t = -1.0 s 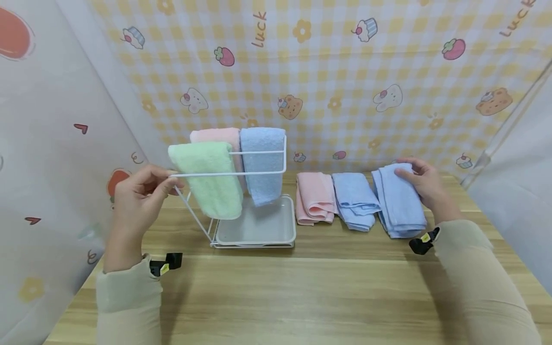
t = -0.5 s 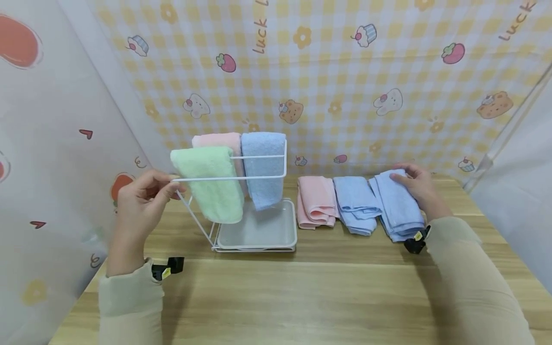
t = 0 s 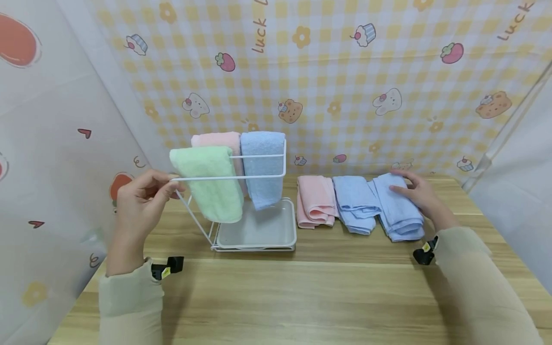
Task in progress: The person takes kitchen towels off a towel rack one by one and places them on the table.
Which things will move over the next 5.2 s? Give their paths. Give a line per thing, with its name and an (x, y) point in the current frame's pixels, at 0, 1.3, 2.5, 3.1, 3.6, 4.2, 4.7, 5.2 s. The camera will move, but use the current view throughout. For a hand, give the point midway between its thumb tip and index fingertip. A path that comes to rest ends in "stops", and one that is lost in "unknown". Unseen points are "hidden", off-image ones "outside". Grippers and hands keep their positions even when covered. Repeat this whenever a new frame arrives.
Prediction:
right hand: (388, 178) (399, 196) (335, 159) (274, 145) (219, 144) (195, 155) (201, 159) (207, 156)

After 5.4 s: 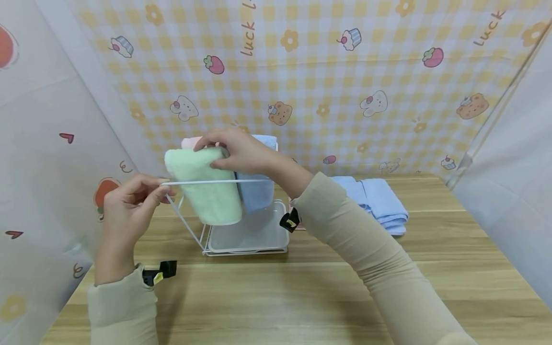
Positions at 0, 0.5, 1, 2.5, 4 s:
light green towel: (207, 185) (206, 179) (213, 174) (263, 134) (339, 164)
right hand: (197, 157) (199, 150) (215, 148) (298, 120) (359, 137)

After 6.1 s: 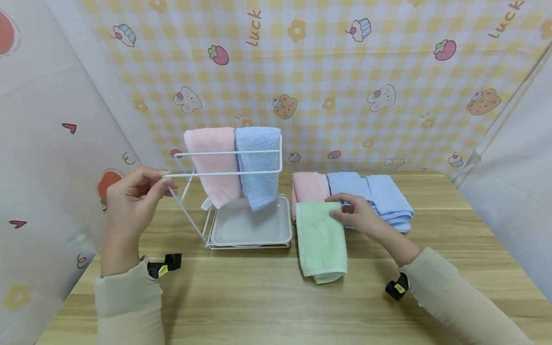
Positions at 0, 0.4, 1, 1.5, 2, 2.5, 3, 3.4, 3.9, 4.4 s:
light green towel: (322, 241) (324, 247) (323, 251) (321, 255) stops
right hand: (326, 208) (325, 216) (319, 229) (313, 242) (312, 244) (310, 228) (304, 185) (294, 152) (278, 132) (263, 133)

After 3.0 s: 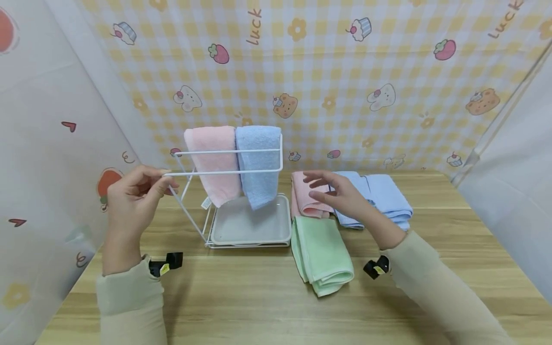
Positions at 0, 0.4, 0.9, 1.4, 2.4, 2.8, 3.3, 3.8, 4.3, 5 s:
light blue towel: (259, 166) (259, 166) (259, 166) (259, 166) (260, 150) (261, 142) (264, 133) (272, 125) (288, 117) (335, 114)
right hand: (304, 184) (294, 151) (279, 131) (263, 132) (266, 119) (273, 114) (281, 110) (291, 109) (315, 105) (360, 103)

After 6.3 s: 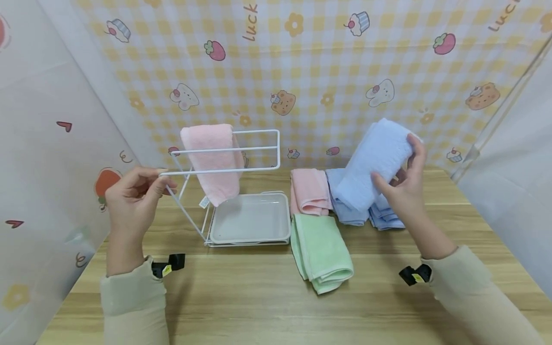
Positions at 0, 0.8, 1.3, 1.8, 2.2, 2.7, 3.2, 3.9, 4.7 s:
light blue towel: (376, 165) (376, 209) (370, 229) (370, 236) (365, 238) (365, 237) (365, 235) (365, 239) (364, 249)
right hand: (389, 154) (383, 191) (374, 209) (369, 215) (364, 222) (364, 225) (370, 219) (366, 224) (353, 194)

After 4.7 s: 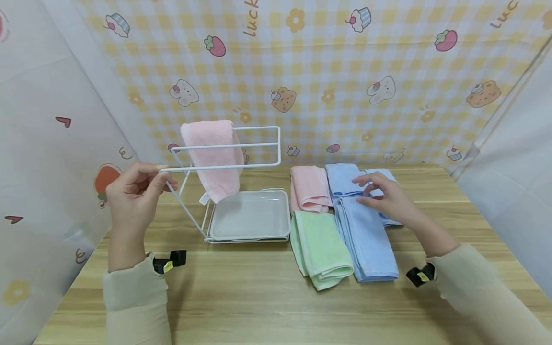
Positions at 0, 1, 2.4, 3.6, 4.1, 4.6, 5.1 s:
pink towel with tag: (214, 159) (214, 159) (215, 159) (235, 154) (233, 149) (251, 141) (266, 123)
right hand: (354, 191) (288, 125) (209, 125) (221, 125) (222, 118) (247, 110) (279, 92)

